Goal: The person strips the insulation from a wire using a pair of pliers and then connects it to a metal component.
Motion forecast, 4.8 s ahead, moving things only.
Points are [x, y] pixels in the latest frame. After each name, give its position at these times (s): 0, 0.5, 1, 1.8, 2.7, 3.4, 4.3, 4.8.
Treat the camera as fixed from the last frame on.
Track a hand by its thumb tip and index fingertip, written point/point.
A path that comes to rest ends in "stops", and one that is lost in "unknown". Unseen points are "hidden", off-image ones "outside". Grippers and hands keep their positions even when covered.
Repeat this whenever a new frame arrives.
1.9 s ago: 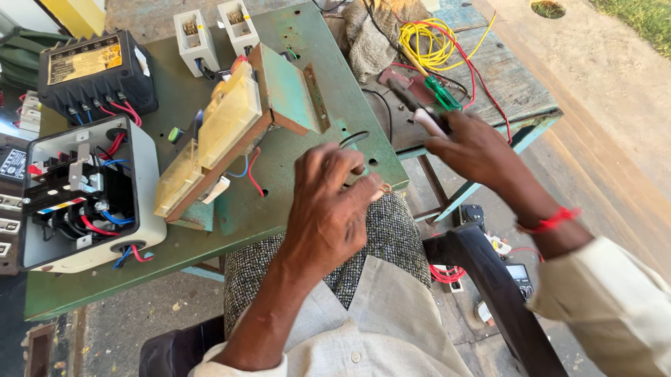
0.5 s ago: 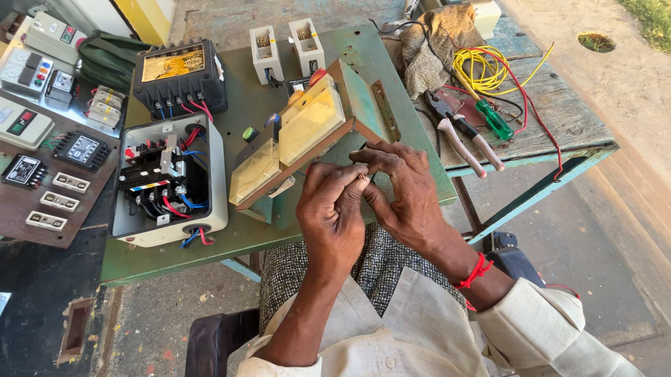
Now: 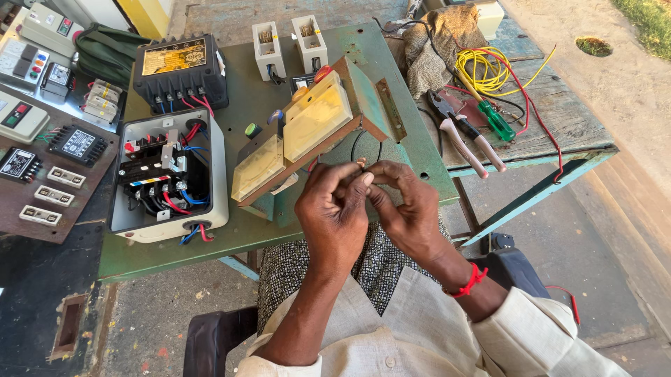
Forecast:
teal metal bracket with yellowed meters: [317, 124] [317, 124] [317, 124] [347, 119] [339, 111] stops
left hand: [368, 176]/[361, 167] [370, 174]/[372, 186] [368, 173]/[341, 148] [354, 152]/[330, 102] [344, 146]/[315, 89] stops
right hand: [363, 191]/[370, 170] [376, 195]/[379, 180] [380, 166]/[381, 156] [359, 159]/[356, 152] [350, 137]/[353, 149] [359, 129]/[361, 115] [361, 132]/[363, 125] [359, 134]/[359, 127]

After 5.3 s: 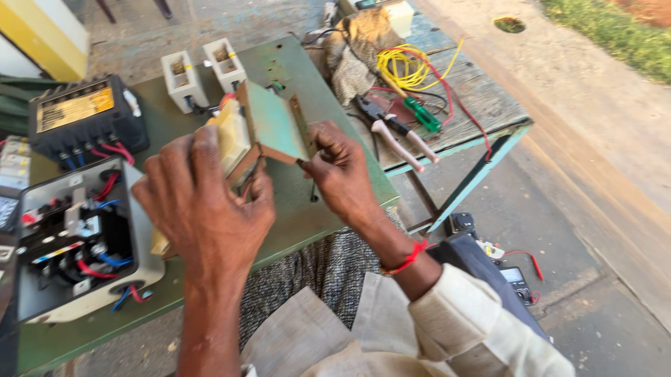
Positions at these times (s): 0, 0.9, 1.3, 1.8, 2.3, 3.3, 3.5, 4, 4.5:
pink-handled pliers: [388, 127] [388, 127] [388, 127] [388, 127] [373, 105] [374, 109] [374, 110] [376, 114] [404, 107]
green-handled screwdriver: [413, 106] [413, 106] [415, 99] [427, 91] [426, 90] [421, 101] stops
left hand: [253, 172]/[209, 135] [393, 190]/[388, 160] [413, 185]/[399, 142] [413, 187]/[406, 140] [353, 98]/[356, 89] [342, 118]/[339, 116] [336, 117]/[334, 112] [344, 129]/[339, 131] [412, 145]/[403, 132]
right hand: [298, 158]/[294, 145] [428, 100]/[424, 97] [414, 121]/[426, 100] [431, 109]/[433, 91] [416, 121]/[416, 113] [398, 124]/[400, 121] [392, 122]/[383, 114] [397, 116]/[392, 111] [432, 101]/[428, 94]

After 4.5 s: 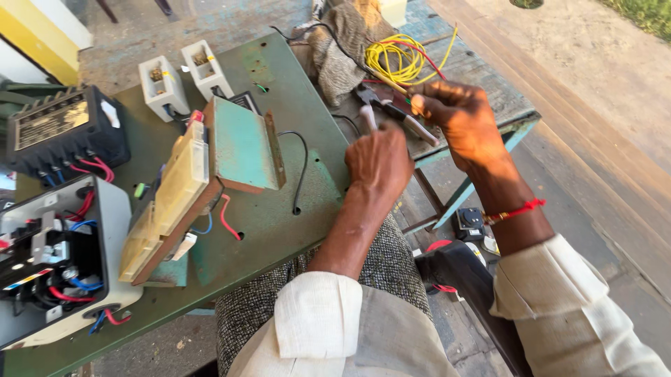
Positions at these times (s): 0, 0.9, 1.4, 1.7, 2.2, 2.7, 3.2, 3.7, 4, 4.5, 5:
pink-handled pliers: [386, 109] [356, 134] stops
small metal nut: hidden hidden hidden [313, 220] [316, 227] [318, 227] [325, 226] [328, 224] [330, 222] [327, 225] hidden
left hand: [398, 150]/[388, 136] [314, 217]/[314, 210] [303, 221]/[306, 216] [307, 226]/[309, 225] [308, 231]/[314, 223] [313, 233]/[321, 220] [312, 234]/[319, 227] [319, 232]/[323, 227] [314, 229]/[317, 224] [321, 230]/[324, 224] [319, 230]/[328, 223]
right hand: [416, 102]/[412, 94] [346, 209]/[333, 204] [328, 221]/[322, 211] [327, 219]/[324, 206] [332, 229]/[327, 215] [327, 232]/[327, 218] [339, 233]/[333, 214] [340, 229]/[334, 215] [339, 229]/[338, 214] [337, 231]/[333, 216] [336, 240]/[331, 222]

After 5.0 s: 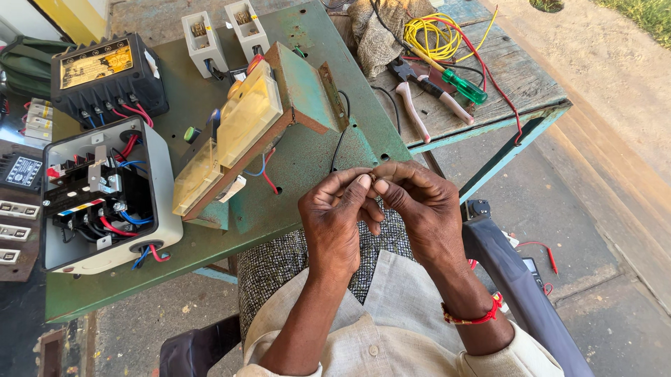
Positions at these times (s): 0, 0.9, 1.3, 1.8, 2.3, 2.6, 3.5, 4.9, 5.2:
teal metal bracket with yellowed meters: [260, 118] [260, 118] [260, 118] [274, 104] stops
left hand: [366, 178]/[374, 173] [346, 175]/[344, 176] [283, 165]/[256, 122] [272, 148]/[244, 85] [275, 153]/[246, 87] stops
right hand: [382, 189]/[378, 173] [358, 184]/[353, 170] [315, 137]/[306, 137] [305, 128]/[297, 128] [307, 127]/[298, 126] [305, 125]/[295, 130] [306, 127]/[287, 129] [311, 123]/[291, 132] [305, 131]/[292, 127]

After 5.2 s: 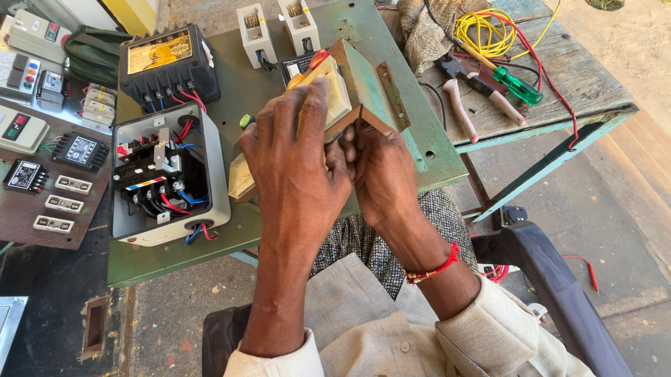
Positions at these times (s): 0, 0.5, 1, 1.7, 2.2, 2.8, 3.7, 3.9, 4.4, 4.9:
pink-handled pliers: [468, 84] [468, 84] [468, 84] [468, 84] [466, 84] [492, 73] [452, 144] [403, 143] [384, 129] [380, 121]
teal metal bracket with yellowed meters: [340, 99] [343, 98] [342, 97] [347, 98] [302, 77] [309, 73] [307, 74] [309, 74] [305, 72] [303, 71]
dirty brown rag: [432, 28] [432, 28] [432, 28] [432, 28] [432, 28] outside [439, 19] stops
left hand: [337, 148]/[320, 78] [338, 148]/[321, 80] [337, 145]/[322, 78] [334, 149]/[320, 82] [299, 126]/[261, 55] [323, 109]/[250, 50] [324, 111]/[253, 30] [340, 112]/[251, 38] [319, 105]/[266, 76] [316, 106]/[265, 79]
right hand: [362, 128]/[349, 124] [363, 126]/[347, 130] [361, 127]/[348, 127] [358, 117]/[353, 133] [453, 105]/[499, 68] [508, 75]/[499, 84] [466, 184]/[431, 142] [426, 192]/[403, 138] [424, 171]/[406, 107] [414, 150]/[406, 95]

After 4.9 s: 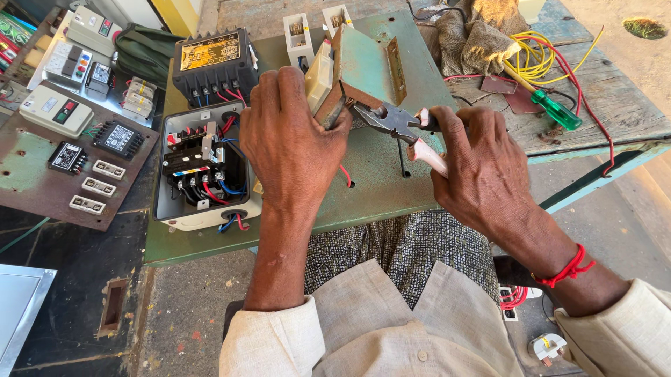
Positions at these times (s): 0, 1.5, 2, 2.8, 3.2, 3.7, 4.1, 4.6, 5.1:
pink-handled pliers: [407, 130] [401, 130] [400, 131] [401, 149] [400, 143] [402, 137] [403, 144] stops
right hand: [436, 162]/[434, 109] [434, 148]/[446, 102] [427, 161]/[438, 108] [426, 202]/[402, 166] [427, 184]/[430, 129] [431, 174]/[426, 136] [449, 188]/[407, 166] [423, 197]/[408, 176] [422, 186]/[425, 137]

